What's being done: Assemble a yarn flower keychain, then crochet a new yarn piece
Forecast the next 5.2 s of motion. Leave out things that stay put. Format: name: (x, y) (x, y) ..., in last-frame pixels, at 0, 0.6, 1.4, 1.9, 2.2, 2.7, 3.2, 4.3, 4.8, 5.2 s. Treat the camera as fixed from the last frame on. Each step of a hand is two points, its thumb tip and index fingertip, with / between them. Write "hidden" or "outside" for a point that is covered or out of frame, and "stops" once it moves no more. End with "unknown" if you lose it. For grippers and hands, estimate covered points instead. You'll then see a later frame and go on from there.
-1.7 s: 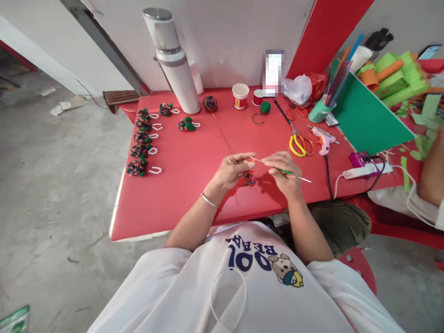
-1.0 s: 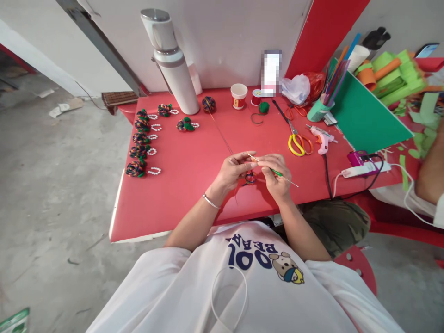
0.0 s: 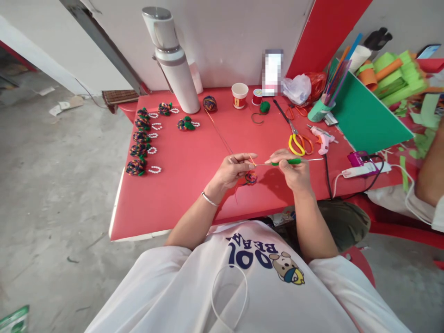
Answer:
green-handled crochet hook: (290, 162) (273, 176) (287, 164) (277, 172) (272, 181) (287, 164) (274, 175) (276, 173) (278, 174) (285, 167)
right hand: (276, 162)/(268, 163) (259, 169)/(254, 166) (275, 165)/(266, 165) (263, 168)/(256, 165) (257, 174)/(253, 167) (275, 164)/(268, 164) (259, 170)/(254, 165) (262, 170)/(255, 167) (264, 175)/(257, 168) (272, 168)/(264, 166)

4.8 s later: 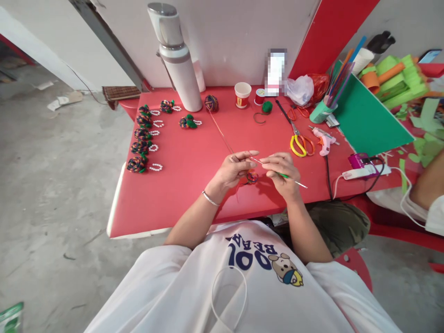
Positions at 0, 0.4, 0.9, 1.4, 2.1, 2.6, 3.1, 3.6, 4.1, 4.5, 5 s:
green-handled crochet hook: (281, 174) (288, 167) (270, 182) (294, 165) (277, 175) (286, 171) (274, 177) (290, 169) (275, 175) (272, 180) (278, 178)
right hand: (266, 175)/(260, 167) (275, 168)/(266, 166) (257, 174)/(253, 168) (281, 165)/(273, 166) (261, 171)/(256, 166) (272, 172)/(264, 168) (260, 171)/(256, 167) (275, 169)/(269, 167) (262, 171)/(256, 167) (258, 173)/(254, 167) (262, 177)/(256, 170)

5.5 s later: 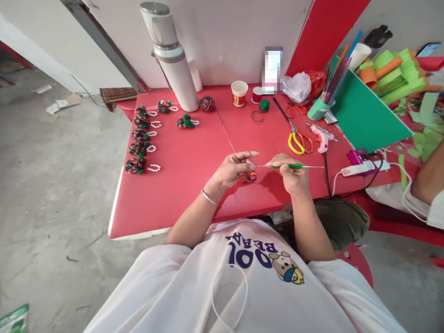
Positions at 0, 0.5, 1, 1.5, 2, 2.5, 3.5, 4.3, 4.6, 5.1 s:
green-handled crochet hook: (291, 166) (269, 178) (288, 166) (273, 177) (287, 172) (270, 180) (288, 168) (277, 176) (275, 177) (279, 178)
right hand: (277, 167)/(269, 167) (257, 173)/(253, 166) (276, 168)/(267, 166) (258, 171)/(254, 166) (271, 172)/(265, 167) (255, 172)/(253, 167) (272, 169)/(266, 167) (262, 171)/(258, 165) (261, 171)/(258, 165) (265, 171)/(261, 166)

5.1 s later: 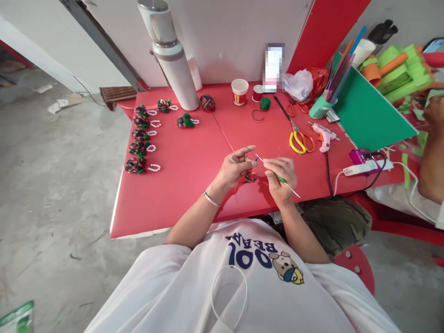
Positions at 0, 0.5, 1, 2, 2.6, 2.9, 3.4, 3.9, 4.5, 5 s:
green-handled crochet hook: (280, 178) (282, 179) (281, 179) (274, 176) (289, 161) (283, 153) (279, 139) (279, 135) (258, 142) (259, 139)
multicolored crocheted yarn chain: (250, 175) (251, 175) (251, 176) (250, 176) (261, 177) (258, 175) (257, 169) (258, 164) (245, 174) (242, 170)
left hand: (260, 164)/(257, 148) (259, 163)/(255, 145) (260, 162)/(254, 144) (262, 165)/(252, 141) (250, 165)/(250, 152) (239, 158)/(241, 155) (254, 155)/(256, 155) (274, 149)/(268, 150) (255, 157)/(250, 162) (251, 151)/(246, 160)
right hand: (266, 171)/(262, 166) (268, 172)/(263, 168) (267, 172)/(262, 168) (263, 169)/(257, 166) (281, 153)/(277, 150) (274, 146)/(271, 145) (273, 132)/(266, 132) (275, 126)/(267, 127) (268, 138)/(257, 133) (249, 155)/(242, 153)

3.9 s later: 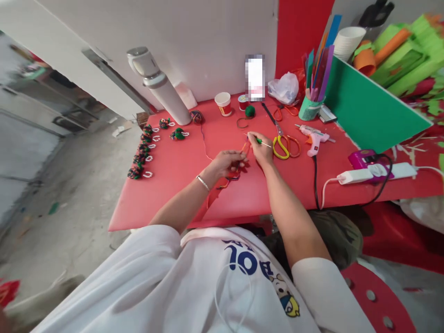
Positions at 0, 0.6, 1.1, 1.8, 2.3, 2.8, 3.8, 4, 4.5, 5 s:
green-handled crochet hook: (258, 141) (239, 149) stops
multicolored crocheted yarn chain: (235, 171) (219, 181) (217, 177) (210, 168) (211, 157) (218, 164) (210, 151) (212, 152) (214, 151) (219, 147)
left hand: (248, 155)/(244, 156) (230, 164)/(226, 169) (224, 158)/(219, 167) (219, 155)/(217, 164) (202, 159)/(202, 166) (206, 161)/(207, 161) (208, 151)/(211, 149) (210, 151)/(214, 153) (208, 151)/(211, 151) (199, 145)/(202, 144)
right hand: (249, 132)/(246, 134) (248, 144)/(236, 140) (226, 162)/(218, 160) (219, 158)/(207, 153) (227, 149)/(225, 152) (225, 147)/(223, 146) (210, 151)/(211, 153) (211, 152)/(211, 153) (217, 150)/(216, 148) (242, 140)/(244, 135)

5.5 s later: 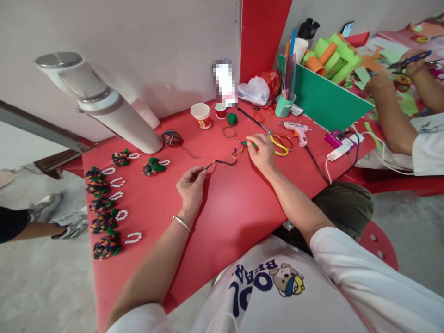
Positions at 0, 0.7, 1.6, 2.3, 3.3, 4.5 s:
multicolored crocheted yarn chain: (223, 162) (219, 169) (207, 167) (204, 178) stops
left hand: (206, 168)/(202, 167) (223, 176)/(217, 168) (170, 163)/(179, 172) (164, 180)/(170, 199) (235, 144)/(235, 144) (238, 156)/(235, 159)
right hand: (248, 143)/(243, 139) (221, 171)/(218, 173) (249, 146)/(245, 138) (251, 139)/(247, 135) (248, 138)/(241, 137) (246, 138)/(244, 144)

